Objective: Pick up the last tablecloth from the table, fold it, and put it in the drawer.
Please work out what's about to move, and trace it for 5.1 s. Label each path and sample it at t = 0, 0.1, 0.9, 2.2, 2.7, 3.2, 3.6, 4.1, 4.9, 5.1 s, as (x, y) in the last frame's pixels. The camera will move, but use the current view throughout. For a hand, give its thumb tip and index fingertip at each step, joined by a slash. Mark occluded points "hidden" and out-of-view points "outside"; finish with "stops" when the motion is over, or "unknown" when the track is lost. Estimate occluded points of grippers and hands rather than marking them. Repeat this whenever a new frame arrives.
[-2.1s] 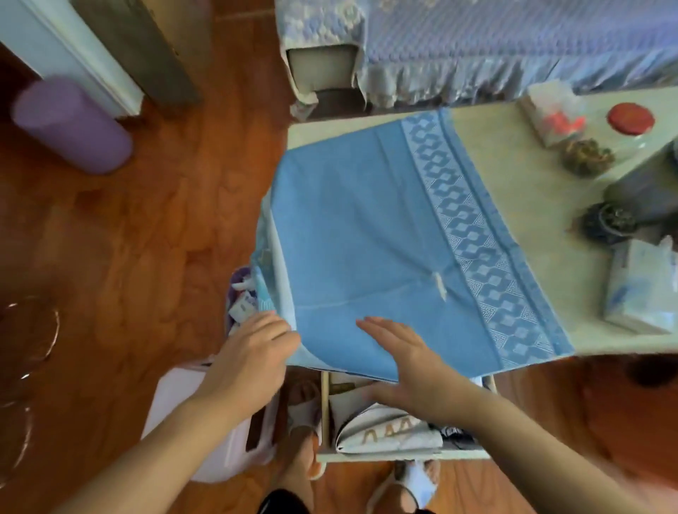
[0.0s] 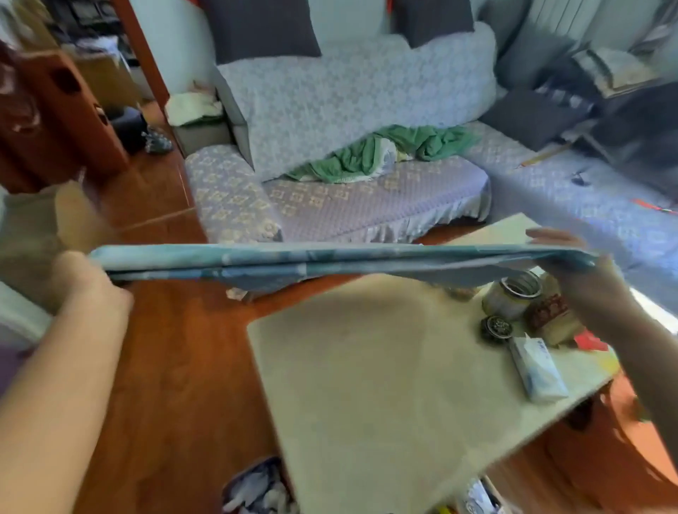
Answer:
blue patterned tablecloth: hidden (352, 317) (384, 410) (426, 434) (381, 412) (356, 409) (358, 407) (364, 411) (377, 407) (367, 410)

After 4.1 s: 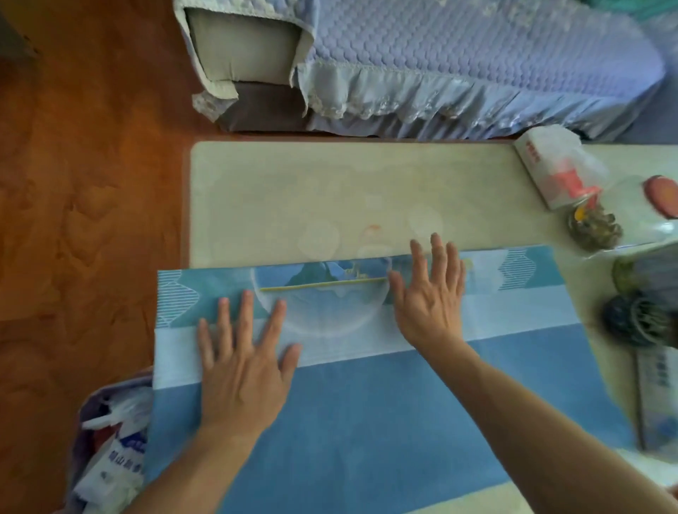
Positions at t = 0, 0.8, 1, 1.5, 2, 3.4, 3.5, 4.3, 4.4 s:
blue patterned tablecloth: (371, 382) (400, 386) (381, 388) (386, 393) (545, 429) (399, 396) (387, 385) (386, 389) (393, 390)
left hand: (292, 353)/(274, 313) (184, 412)/(181, 406) (181, 475)/(173, 443) (180, 437)/(191, 428) (413, 443)/(417, 332) (184, 423)/(190, 435) (188, 376)/(190, 396) (177, 383)/(177, 387) (183, 392)/(195, 377)
right hand: (399, 271)/(419, 245) (350, 319)/(368, 286) (332, 298)/(353, 267) (354, 302)/(363, 269) (526, 391)/(453, 359) (467, 350)/(453, 315) (477, 320)/(475, 284) (425, 397)/(426, 354) (420, 458)/(420, 411)

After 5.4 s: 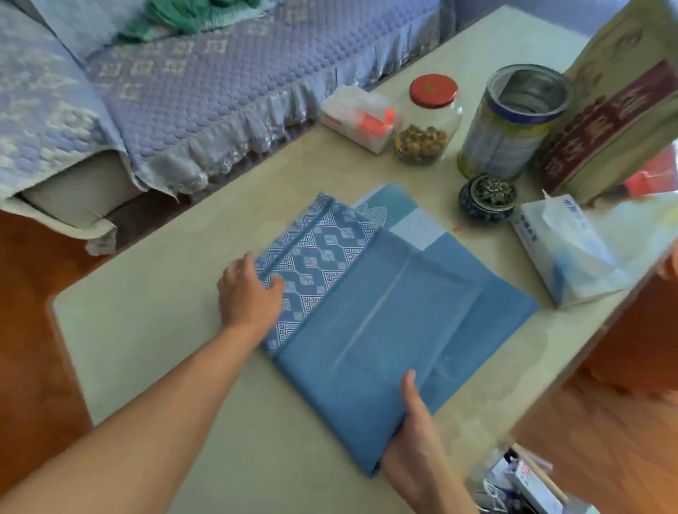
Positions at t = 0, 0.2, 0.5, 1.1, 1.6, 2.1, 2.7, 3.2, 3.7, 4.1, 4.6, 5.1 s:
blue patterned tablecloth: (381, 318) (374, 318) (336, 357) (330, 473) (337, 451) (348, 452) (342, 456) (332, 468) (328, 469) (335, 457) stops
left hand: (278, 275)/(251, 257) (252, 281)/(251, 279) (213, 419)/(204, 419) (192, 462)/(214, 448) outside outside outside outside outside outside (294, 472)/(278, 423) outside
right hand: (403, 369)/(372, 363) (390, 383)/(382, 378) (411, 408)/(407, 417) (387, 357)/(398, 367) (397, 338)/(409, 346) (402, 337)/(412, 342) (394, 333)/(405, 336) (391, 336)/(392, 339) (377, 328)/(385, 339) (376, 321)/(390, 323) (388, 384)/(372, 341) (491, 450)/(423, 430)

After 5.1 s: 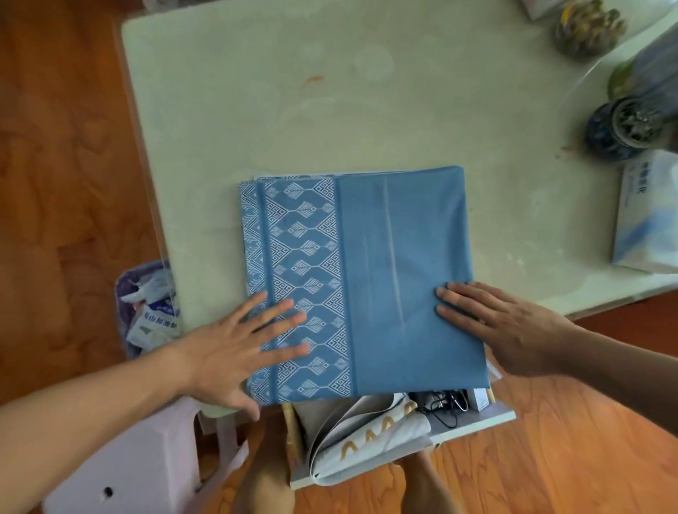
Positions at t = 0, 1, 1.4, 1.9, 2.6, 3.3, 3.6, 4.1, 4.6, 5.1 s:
blue patterned tablecloth: (360, 286) (363, 223) (358, 219) (356, 250) (357, 253) (364, 249) (375, 246) (366, 249) (365, 246) (384, 245)
left hand: (263, 409)/(305, 337) (258, 202)/(254, 233) (241, 209)/(250, 237) (263, 260)/(238, 232) (325, 247)/(305, 209) (277, 221)/(262, 237) (313, 237)/(329, 214) (272, 233)/(262, 243) (281, 216)/(290, 244) (326, 243)/(343, 237)
right hand: (488, 336)/(442, 299) (474, 213)/(460, 229) (456, 209)/(463, 227) (464, 235)/(471, 244) (410, 227)/(432, 191) (341, 226)/(348, 194) (344, 217)/(348, 192) (380, 214)/(368, 197) (363, 222)/(362, 191) (355, 207)/(357, 187)

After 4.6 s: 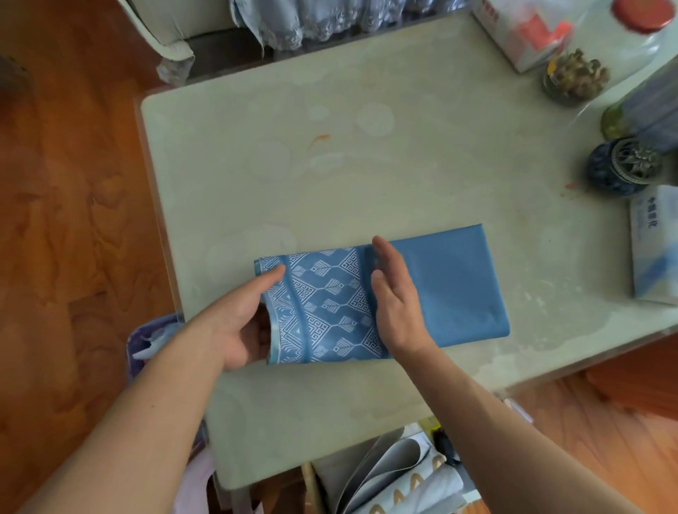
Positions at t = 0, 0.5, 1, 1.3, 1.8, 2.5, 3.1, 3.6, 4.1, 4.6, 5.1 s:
blue patterned tablecloth: (381, 297) (408, 298) (461, 291) (480, 294) (461, 300) outside (463, 448) (455, 449) (454, 437) (453, 428) (453, 428)
wooden drawer with white front: (408, 466) (408, 466) (408, 466) (408, 466) (408, 466) (408, 466) (408, 466) (408, 466) (424, 492) (409, 451) (394, 407)
left hand: (297, 273)/(306, 298) (345, 302)/(362, 294) (512, 290)/(479, 281) (489, 362)/(457, 327) (445, 308)/(419, 305) outside (365, 460)/(361, 423) (374, 449)/(359, 417) (358, 448)/(356, 438) (375, 460)/(370, 409) (360, 454)/(350, 442)
right hand: (378, 273)/(374, 242) (369, 260)/(369, 239) (463, 235)/(461, 241) (428, 260)/(427, 218) (444, 258)/(443, 226) outside (479, 466)/(481, 457) (427, 433)/(429, 392) (430, 429)/(435, 390) (421, 443)/(425, 394) (461, 422)/(464, 404)

